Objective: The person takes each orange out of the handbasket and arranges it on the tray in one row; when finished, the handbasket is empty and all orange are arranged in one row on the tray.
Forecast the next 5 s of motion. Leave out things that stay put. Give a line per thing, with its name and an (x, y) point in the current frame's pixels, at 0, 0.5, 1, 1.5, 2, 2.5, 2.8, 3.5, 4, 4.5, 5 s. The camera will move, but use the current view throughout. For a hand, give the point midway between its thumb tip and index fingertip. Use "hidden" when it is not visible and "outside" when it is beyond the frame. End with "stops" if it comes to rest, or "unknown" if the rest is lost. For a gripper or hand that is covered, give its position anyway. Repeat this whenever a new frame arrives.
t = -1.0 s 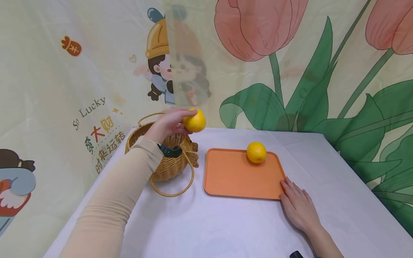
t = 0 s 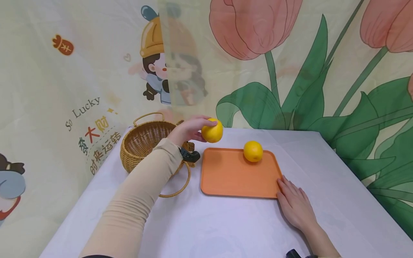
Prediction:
orange: (212, 130) (214, 135) (217, 139) (218, 141) (221, 144) (222, 147) (225, 149) stops
left hand: (215, 122) (217, 127) (219, 134) (219, 135) (221, 138) (223, 141) stops

